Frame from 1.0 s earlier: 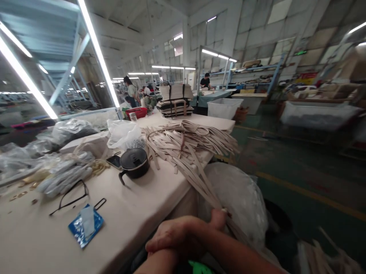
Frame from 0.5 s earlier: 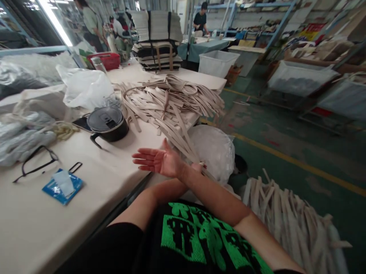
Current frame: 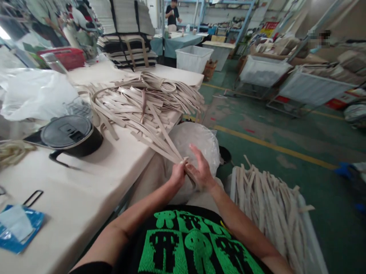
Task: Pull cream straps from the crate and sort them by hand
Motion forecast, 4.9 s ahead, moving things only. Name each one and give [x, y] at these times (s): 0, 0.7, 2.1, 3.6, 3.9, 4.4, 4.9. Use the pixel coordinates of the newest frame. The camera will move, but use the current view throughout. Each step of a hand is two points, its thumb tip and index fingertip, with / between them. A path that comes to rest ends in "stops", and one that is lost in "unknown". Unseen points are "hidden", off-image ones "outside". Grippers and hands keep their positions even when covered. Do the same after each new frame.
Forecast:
bunch of cream straps: [178, 158] [205, 169] [224, 189] [221, 185] [218, 182] [209, 177] [205, 169]
clear plastic sleeve: hidden hidden hidden [185, 170] [195, 175] [187, 173] [192, 175]
left hand: [187, 155]/[189, 159] [179, 141]/[178, 142] [177, 170]/[174, 171] [189, 166]/[186, 168] [194, 171]/[190, 170] [187, 178]/[181, 177] [193, 187]/[190, 181]
right hand: [184, 166]/[186, 149] [228, 191]/[225, 184] [220, 178]/[219, 180] [217, 175]/[216, 177] [214, 175]/[209, 177] [202, 175]/[198, 178] [196, 165]/[194, 167]

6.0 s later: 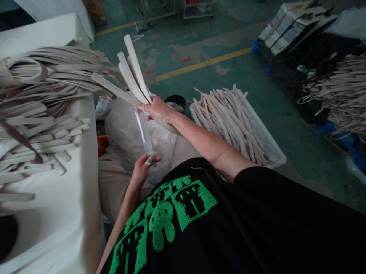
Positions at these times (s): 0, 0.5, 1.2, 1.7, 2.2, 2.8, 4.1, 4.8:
bunch of cream straps: [146, 103] [154, 115] [183, 142] [183, 144] [182, 144] [184, 145] [170, 136] [172, 134]
clear plastic sleeve: [144, 134] [132, 138] [134, 147] [134, 147] [134, 149] [134, 149] [136, 137] [131, 136]
left hand: [154, 156]/[156, 154] [142, 150]/[144, 155] [130, 142]/[135, 143] [132, 144]/[137, 142] [135, 147]/[140, 145] [138, 145]/[141, 146] [144, 136]/[155, 136] [147, 138]/[166, 139]
right hand: [133, 106]/[134, 105] [144, 118]/[142, 115] [174, 153]/[175, 152] [174, 153]/[175, 154] [174, 154]/[175, 154] [176, 154]/[177, 155] [160, 144]/[166, 145] [162, 142]/[172, 145]

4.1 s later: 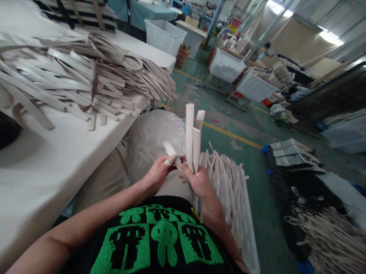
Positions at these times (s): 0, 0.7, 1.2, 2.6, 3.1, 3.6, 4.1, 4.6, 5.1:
bunch of cream straps: [192, 167] [200, 168] [207, 181] [209, 176] [200, 178] [203, 168] [199, 167] stops
clear plastic sleeve: [169, 149] [175, 148] [176, 148] [203, 154] [192, 149] [203, 152] [195, 149] [194, 151] [195, 155]
left hand: [177, 154]/[181, 159] [189, 159]/[195, 169] [190, 156]/[194, 157] [207, 160]/[205, 163] [194, 143]/[195, 143] [204, 157]/[201, 163] [197, 148]/[196, 148] [196, 144]/[195, 145] [200, 140]/[199, 141]
right hand: [181, 167]/[179, 170] [188, 167]/[187, 174] [194, 174]/[191, 179] [202, 171]/[198, 171] [194, 177]/[191, 183] [197, 165]/[192, 167] [194, 164]/[189, 165] [194, 165]/[190, 165] [193, 170]/[189, 172]

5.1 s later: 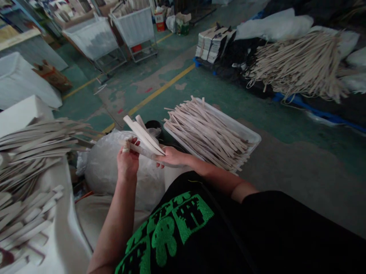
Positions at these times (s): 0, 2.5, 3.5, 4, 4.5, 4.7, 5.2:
bunch of cream straps: [157, 153] [236, 172] [148, 154] [135, 180] [145, 181] [147, 183] [153, 184]
left hand: [126, 140]/[130, 139] [145, 157]/[146, 155] [145, 155]/[151, 148] [131, 169]/[128, 168] [138, 172]/[138, 167] [141, 172]/[140, 170] [146, 175]/[144, 174]
right hand: [152, 160]/[156, 163] [235, 159]/[235, 159] [144, 168]/[151, 173] [196, 152]/[196, 155] [202, 156]/[203, 154] [193, 137]/[195, 130] [184, 141]/[183, 138]

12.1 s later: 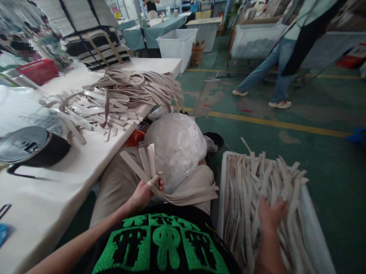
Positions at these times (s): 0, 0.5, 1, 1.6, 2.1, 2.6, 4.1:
bunch of cream straps: [163, 194] [160, 192] [157, 190] [168, 180] [178, 180] [181, 181] [195, 175]

